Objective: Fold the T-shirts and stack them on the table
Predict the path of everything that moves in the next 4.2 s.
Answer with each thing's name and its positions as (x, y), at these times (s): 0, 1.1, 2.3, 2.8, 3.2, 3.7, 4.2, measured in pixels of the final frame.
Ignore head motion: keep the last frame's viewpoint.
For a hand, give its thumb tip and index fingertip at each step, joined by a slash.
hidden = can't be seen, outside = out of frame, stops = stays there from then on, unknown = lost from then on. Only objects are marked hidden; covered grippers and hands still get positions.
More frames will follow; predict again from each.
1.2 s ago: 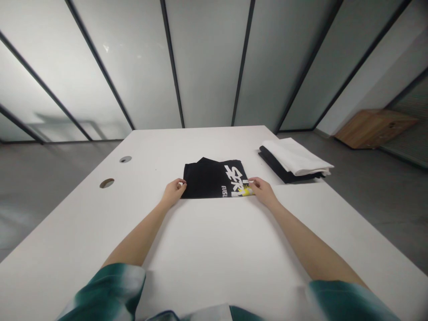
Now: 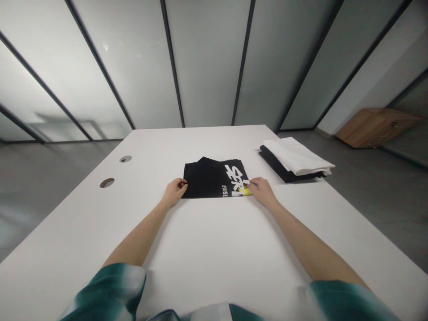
left hand: (186, 185)/(187, 184) (186, 185)/(187, 179) (184, 183)/(186, 180) (193, 168)/(194, 166) (201, 162)/(200, 161) (201, 161)/(202, 161) (202, 166)/(204, 165)
right hand: (249, 184)/(247, 183) (250, 181)/(249, 179) (215, 187)/(210, 184) stops

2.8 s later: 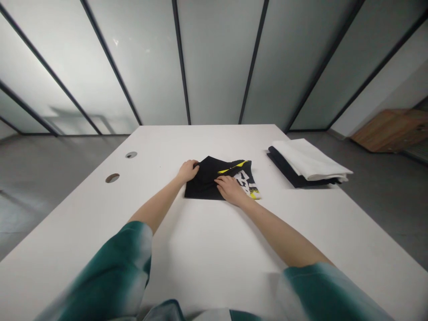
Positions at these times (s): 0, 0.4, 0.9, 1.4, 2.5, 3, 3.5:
left hand: (197, 167)/(199, 164) (205, 161)/(205, 160) (206, 160)/(206, 160) (207, 166)/(208, 165) (194, 187)/(205, 175) (196, 164)/(198, 168) (198, 163)/(196, 157)
right hand: (218, 186)/(212, 181) (217, 186)/(212, 181) (217, 187)/(212, 181) (216, 186)/(212, 181) (240, 175)/(235, 163) (245, 167)/(244, 159) (239, 163)/(241, 155)

